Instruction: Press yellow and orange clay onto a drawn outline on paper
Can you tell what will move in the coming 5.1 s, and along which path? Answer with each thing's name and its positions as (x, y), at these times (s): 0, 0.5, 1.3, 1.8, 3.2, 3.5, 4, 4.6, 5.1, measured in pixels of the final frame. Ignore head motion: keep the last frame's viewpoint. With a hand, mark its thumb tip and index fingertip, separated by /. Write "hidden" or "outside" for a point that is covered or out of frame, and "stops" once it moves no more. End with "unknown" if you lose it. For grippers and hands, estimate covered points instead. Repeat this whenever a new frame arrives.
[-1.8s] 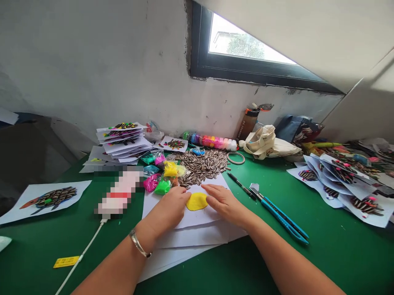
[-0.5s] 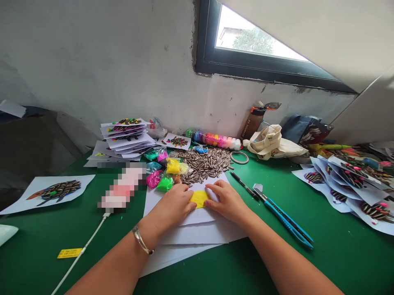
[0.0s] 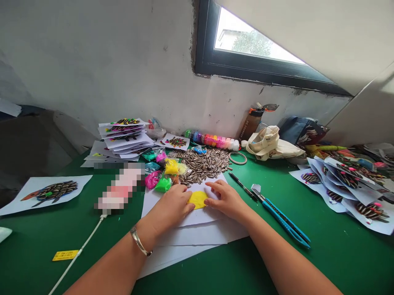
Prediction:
left hand: (193, 203)/(190, 203) (191, 201)/(191, 202) (184, 198)/(191, 200) (180, 199)/(189, 202) (182, 196)/(186, 200) stops
right hand: (205, 201)/(203, 184) (206, 200)/(204, 181) (198, 216)/(200, 191) (190, 231)/(187, 200) (185, 219)/(184, 196) (190, 217)/(189, 196) (198, 213)/(197, 189) (201, 216)/(199, 190) (205, 207)/(204, 186)

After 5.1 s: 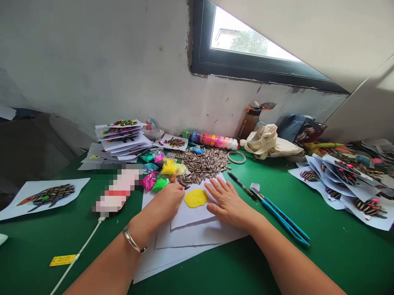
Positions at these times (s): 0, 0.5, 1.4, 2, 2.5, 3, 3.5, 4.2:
left hand: (182, 196)/(186, 202) (182, 197)/(185, 203) (185, 197)/(185, 203) (185, 196)/(186, 201) (187, 196)/(190, 200) (192, 203)/(191, 203) stops
right hand: (204, 207)/(203, 186) (198, 207)/(198, 187) (197, 206)/(197, 187) (196, 206)/(195, 186) (198, 205)/(198, 183) (208, 202)/(203, 190) (207, 199)/(203, 191) (208, 196)/(204, 187)

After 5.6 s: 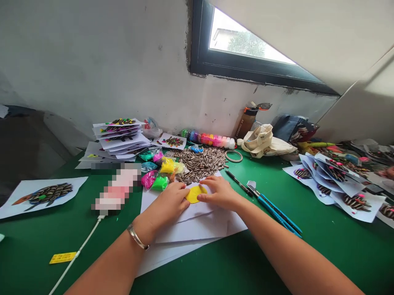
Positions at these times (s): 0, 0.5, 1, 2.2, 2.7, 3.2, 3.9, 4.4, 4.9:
flat yellow clay piece: (196, 194) (193, 193) (194, 194) (192, 195) (191, 197) stops
small white paper with drawn outline: (196, 202) (193, 200) (194, 201) (191, 201) (190, 203) stops
left hand: (189, 200)/(191, 198) (187, 201)/(191, 198) (186, 201)/(192, 199) (179, 198)/(188, 197) (180, 193)/(187, 196) (177, 199)/(184, 203) (177, 198)/(182, 205) stops
right hand: (196, 198)/(198, 184) (190, 201)/(193, 182) (189, 199)/(193, 178) (197, 192)/(197, 176) (205, 201)/(199, 187) (192, 206)/(192, 196) (190, 205)/(193, 197) (186, 207)/(187, 193) (187, 207)/(189, 195)

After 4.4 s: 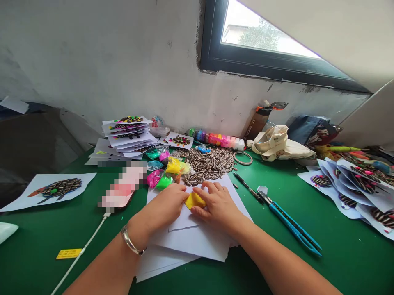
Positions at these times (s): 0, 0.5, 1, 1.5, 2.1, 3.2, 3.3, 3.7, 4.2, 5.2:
right hand: (191, 210)/(193, 195) (193, 209)/(195, 197) (205, 211)/(200, 183) (198, 224)/(193, 203) (194, 229)/(189, 202) (193, 227)/(189, 202) (193, 225)/(189, 201) (194, 229)/(189, 204) (196, 228)/(190, 202) (198, 230)/(194, 205)

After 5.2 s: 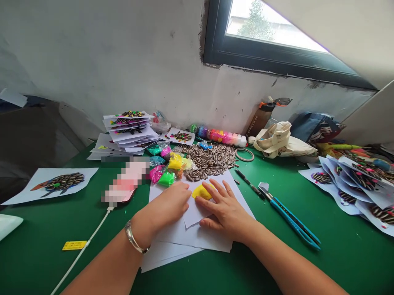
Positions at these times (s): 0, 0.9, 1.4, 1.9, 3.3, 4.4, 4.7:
right hand: (200, 224)/(196, 199) (201, 203)/(196, 181) (202, 197)/(202, 176) (206, 200)/(202, 178) (214, 191)/(209, 175) (210, 191)/(208, 178) (212, 185)/(208, 176)

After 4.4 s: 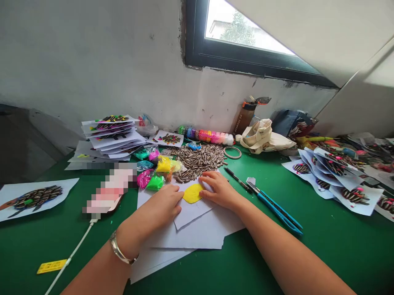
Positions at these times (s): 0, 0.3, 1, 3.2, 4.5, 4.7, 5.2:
left hand: (179, 206)/(183, 204) (178, 205)/(182, 205) (180, 200)/(183, 206) (176, 199)/(181, 204) (177, 201)/(177, 209) stops
right hand: (200, 192)/(197, 179) (202, 186)/(198, 177) (202, 190)/(197, 184) (182, 218)/(179, 199) (187, 222)/(184, 208) (187, 224)/(185, 208) (191, 223)/(188, 211)

